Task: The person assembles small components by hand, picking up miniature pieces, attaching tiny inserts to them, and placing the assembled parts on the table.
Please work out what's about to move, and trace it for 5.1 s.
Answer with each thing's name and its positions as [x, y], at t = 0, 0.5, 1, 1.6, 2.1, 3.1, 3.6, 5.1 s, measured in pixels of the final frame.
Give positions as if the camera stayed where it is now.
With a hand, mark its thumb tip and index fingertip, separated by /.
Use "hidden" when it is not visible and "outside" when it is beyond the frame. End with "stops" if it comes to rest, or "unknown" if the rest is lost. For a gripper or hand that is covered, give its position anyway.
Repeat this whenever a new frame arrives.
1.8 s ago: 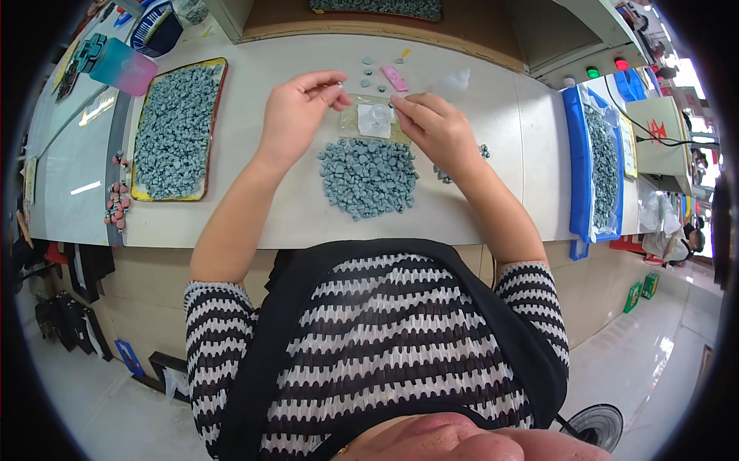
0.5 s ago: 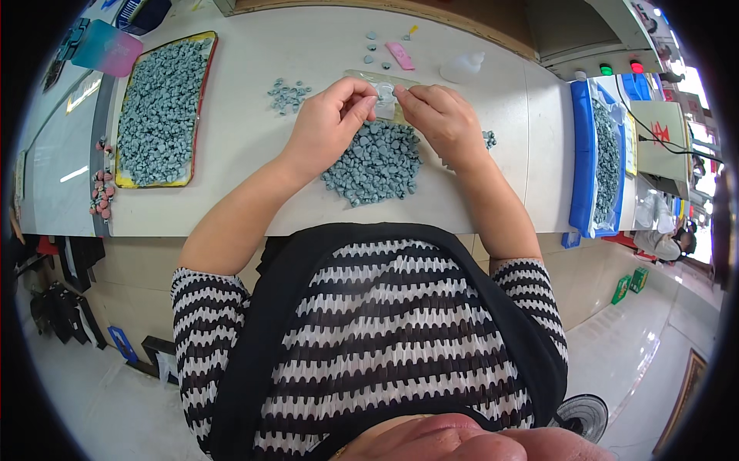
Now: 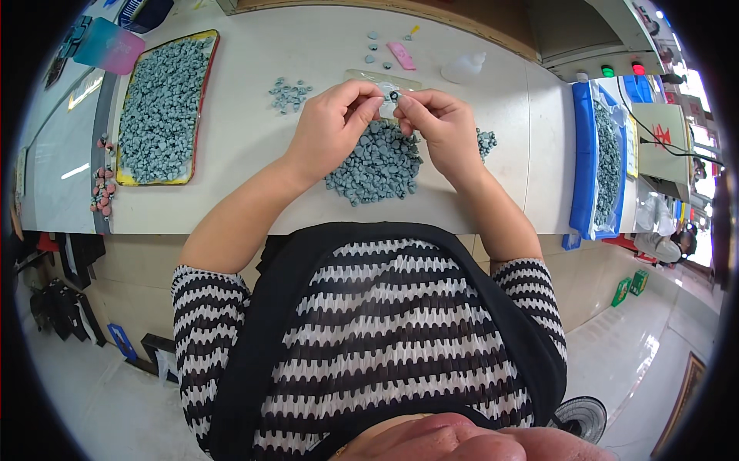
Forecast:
small grey-blue round piece: hidden hidden hidden hidden [439, 110] [395, 100] [395, 93] [390, 106]
left hand: [380, 103]/[377, 97] [381, 104]/[379, 97] [384, 108]/[386, 103] [364, 122]/[364, 113] [309, 90]/[312, 83] [376, 106]/[378, 95] [373, 104]/[370, 94] [378, 103]/[375, 99]
right hand: [403, 101]/[394, 101] [394, 110]/[394, 101] [397, 110]/[400, 104] [463, 134]/[463, 122] [440, 115]/[439, 105] [402, 111]/[403, 95] [412, 113]/[401, 97] [418, 109]/[414, 108]

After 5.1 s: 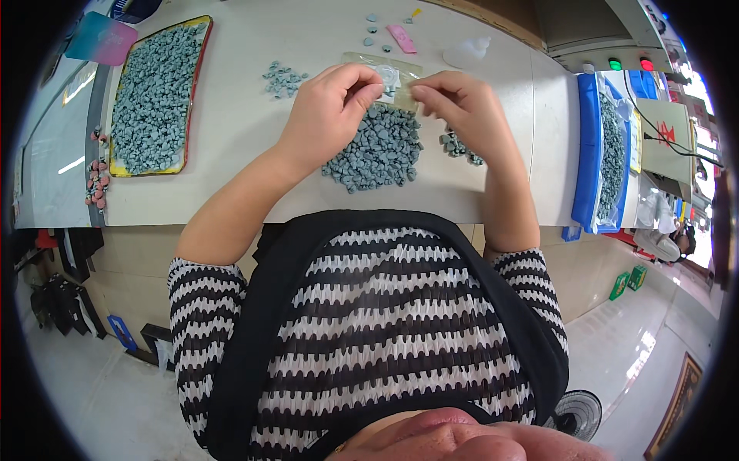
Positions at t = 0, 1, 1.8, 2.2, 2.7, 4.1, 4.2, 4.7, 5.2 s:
small grey-blue round piece: hidden hidden [407, 91] [394, 88] [399, 77] [393, 85] [393, 87] [396, 94] hidden
tiny grey-blue insert: hidden hidden [367, 82] [389, 88] [384, 84] hidden hidden hidden hidden
left hand: [377, 87]/[374, 82] [350, 84]/[350, 75] [356, 87]/[356, 78] [380, 95]/[384, 85] [376, 94]/[382, 85] [380, 90]/[380, 83] [382, 93]/[383, 81] [381, 100]/[383, 89] [339, 99]/[330, 95]
right hand: [419, 93]/[414, 92] [461, 114]/[457, 105] [409, 99]/[406, 88] [397, 99]/[398, 84] [409, 91]/[405, 76] [396, 96]/[401, 90] [397, 98]/[402, 89] [409, 104]/[403, 92] [482, 121]/[482, 111]

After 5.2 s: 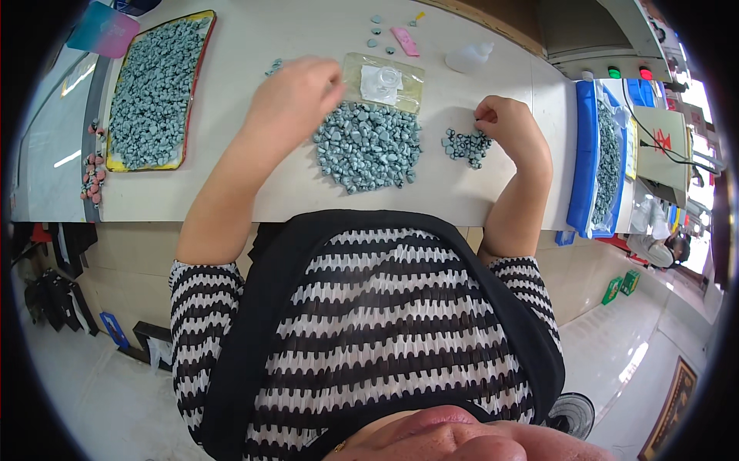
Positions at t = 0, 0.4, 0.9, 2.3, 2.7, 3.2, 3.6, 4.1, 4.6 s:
small grey-blue round piece: hidden [469, 105] [445, 85] [411, 76] [400, 78] [401, 83] [395, 88] [391, 87] hidden
left hand: [341, 99]/[333, 94] [292, 78]/[298, 72] [302, 75]/[305, 64] [371, 83]/[377, 76] [367, 81]/[374, 82] [379, 88]/[380, 89] [383, 91]/[383, 84] [381, 91]/[379, 89] [364, 105]/[351, 111]
right hand: [481, 125]/[481, 116] [474, 111]/[469, 98] [451, 90]/[442, 78] [417, 87]/[416, 76] [412, 93]/[406, 79] [408, 90]/[407, 89] [397, 99]/[399, 95] [413, 97]/[413, 89] [460, 136]/[463, 126]

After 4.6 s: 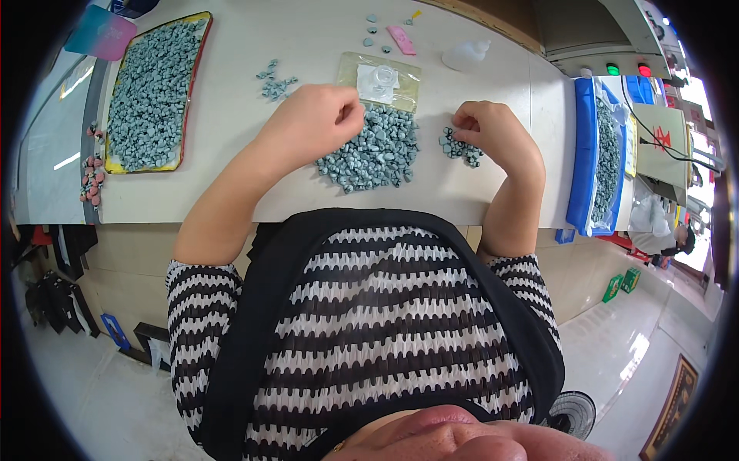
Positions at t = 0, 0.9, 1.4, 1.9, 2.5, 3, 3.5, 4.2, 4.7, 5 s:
small grey-blue round piece: hidden [437, 96] [390, 99] [395, 93] [400, 86] [395, 77] [394, 83] [392, 93] hidden hidden
tiny grey-blue insert: hidden hidden hidden hidden [387, 90] [373, 85] [381, 80] hidden hidden hidden
left hand: [360, 105]/[347, 110] [296, 78]/[300, 62] [382, 103]/[382, 98] [385, 102]/[387, 97] [378, 98]/[382, 91] [364, 88]/[368, 83] [374, 84]/[375, 80] [378, 95]/[377, 88] [380, 119]/[378, 111] [285, 66]/[282, 57]
right hand: [457, 135]/[461, 124] [442, 100]/[436, 90] [403, 104]/[390, 89] [406, 114]/[387, 88] [404, 97]/[407, 85] [409, 99]/[402, 82] [401, 89]/[397, 91] [391, 102]/[400, 98] [447, 115]/[449, 104] [451, 133]/[451, 123]

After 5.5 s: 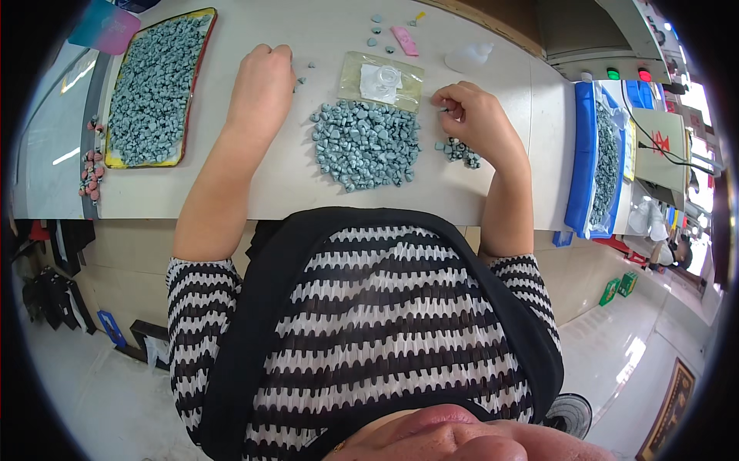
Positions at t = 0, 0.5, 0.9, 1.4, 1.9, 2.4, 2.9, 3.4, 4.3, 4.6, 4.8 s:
small grey-blue round piece: [445, 108] [405, 91] [387, 91] [398, 79] [400, 75] [404, 74] [396, 78] [401, 81] [391, 89] stops
tiny grey-blue insert: hidden [353, 79] [380, 90] [364, 72] [370, 71] [376, 76] [378, 77] [377, 80] hidden hidden hidden
left hand: [283, 70]/[284, 61] [351, 86]/[349, 75] [374, 98]/[376, 85] [363, 82]/[370, 70] [362, 74]/[374, 70] [369, 83]/[374, 73] [368, 83]/[374, 73] [371, 84]/[373, 79] [379, 97]/[379, 88] stops
right hand: [446, 117]/[439, 102] [410, 97]/[407, 85] [394, 102]/[393, 90] [406, 95]/[407, 78] [415, 94]/[406, 75] [411, 92]/[409, 74] [411, 98]/[403, 79] [408, 86]/[403, 86] [396, 98]/[396, 95] [396, 102]/[399, 95] [395, 104]/[400, 97]

